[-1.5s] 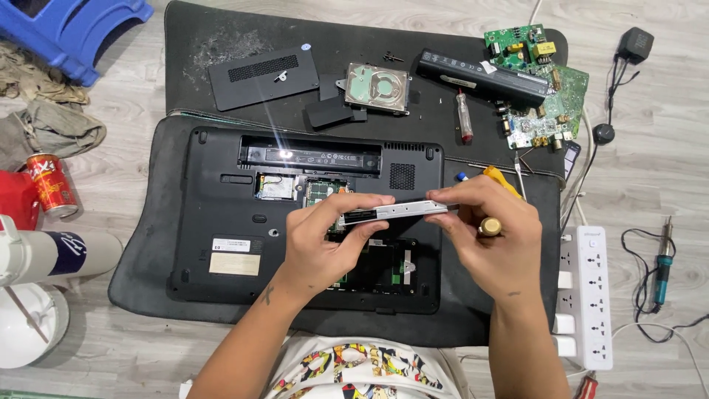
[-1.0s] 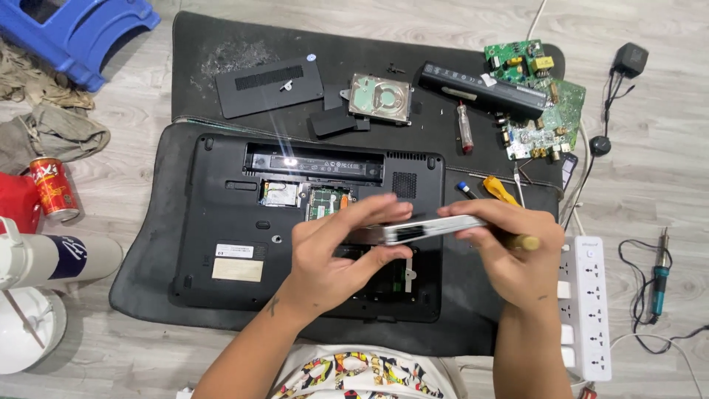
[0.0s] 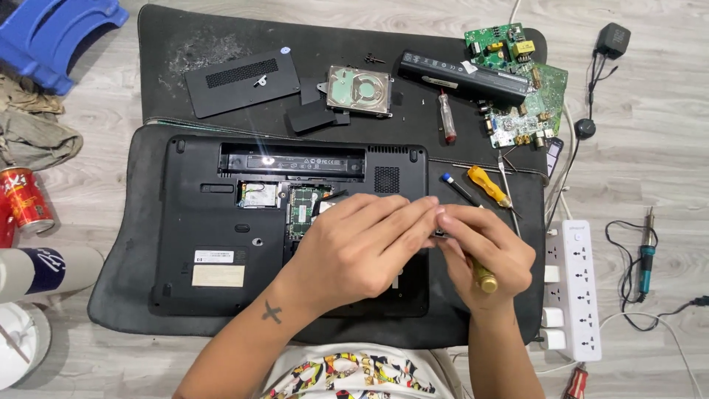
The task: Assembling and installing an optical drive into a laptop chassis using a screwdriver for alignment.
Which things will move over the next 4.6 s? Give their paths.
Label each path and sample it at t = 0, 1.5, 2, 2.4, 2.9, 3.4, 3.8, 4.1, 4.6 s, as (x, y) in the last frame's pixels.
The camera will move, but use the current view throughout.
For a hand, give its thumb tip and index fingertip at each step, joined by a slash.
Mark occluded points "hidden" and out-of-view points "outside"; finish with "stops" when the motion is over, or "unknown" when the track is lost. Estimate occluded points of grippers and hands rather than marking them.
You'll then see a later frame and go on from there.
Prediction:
silver optical drive: (382, 219) (450, 213) (397, 214) (395, 218) (404, 207) (399, 208) (379, 214) (377, 207) (377, 214)
translucent yellow screwdriver: (483, 276) (504, 243) (493, 254) (487, 256) (491, 215) (474, 212) (450, 236) (450, 236) (470, 235)
left hand: (434, 233)/(434, 212) (433, 205)/(439, 202) (367, 238)/(358, 185) (362, 229)/(359, 214) (339, 195)/(330, 130) (370, 265)/(360, 224) (348, 249)/(347, 238) (338, 232)/(344, 238) (311, 220)/(328, 227)
right hand: (445, 232)/(444, 219) (449, 216)/(454, 208) (448, 225)/(450, 219) (439, 226)/(446, 218) (443, 204)/(438, 194) (436, 206)/(418, 177) (448, 204)/(416, 181) (444, 202)/(416, 167) (424, 227)/(442, 185)

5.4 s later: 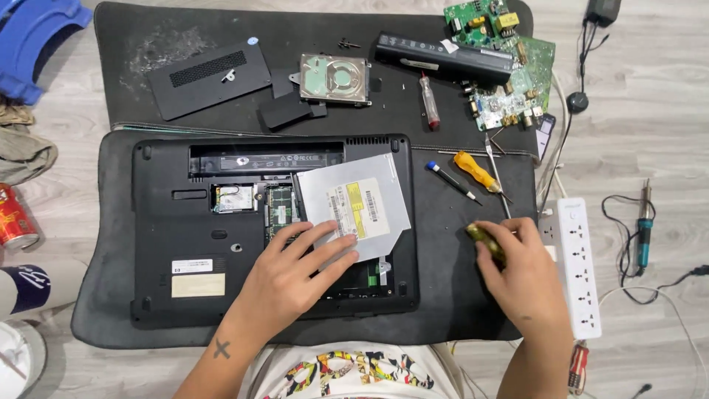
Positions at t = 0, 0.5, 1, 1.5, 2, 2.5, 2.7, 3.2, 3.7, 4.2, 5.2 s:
translucent yellow screwdriver: (485, 241) (481, 233) (461, 235) (461, 233) (452, 287) (443, 286) (450, 268) (496, 264) (471, 222) (446, 213) (446, 213)
black precision screwdriver with blue cap: (453, 182) (453, 182) (453, 182) (453, 182) (453, 182) (453, 182) (453, 182) (453, 182) (453, 182) (446, 175) (425, 231)
left hand: (341, 259)/(351, 256) (355, 257)/(354, 236) (356, 267)/(324, 178) (345, 268)/(328, 191) (384, 268)/(399, 261) (383, 261)/(394, 260) (380, 263)/(389, 259) (365, 251)/(376, 261) (346, 239)/(356, 244) (355, 242)/(364, 248) (374, 246)/(379, 248)
right hand: (480, 247)/(477, 225) (484, 248)/(478, 225) (459, 238)/(456, 230) (458, 236)/(448, 225) (416, 262)/(419, 262) (400, 258)/(399, 258) (397, 256)/(412, 253) (524, 275)/(531, 258) (460, 233)/(471, 211) (456, 198)/(455, 174) (431, 254)/(437, 249)

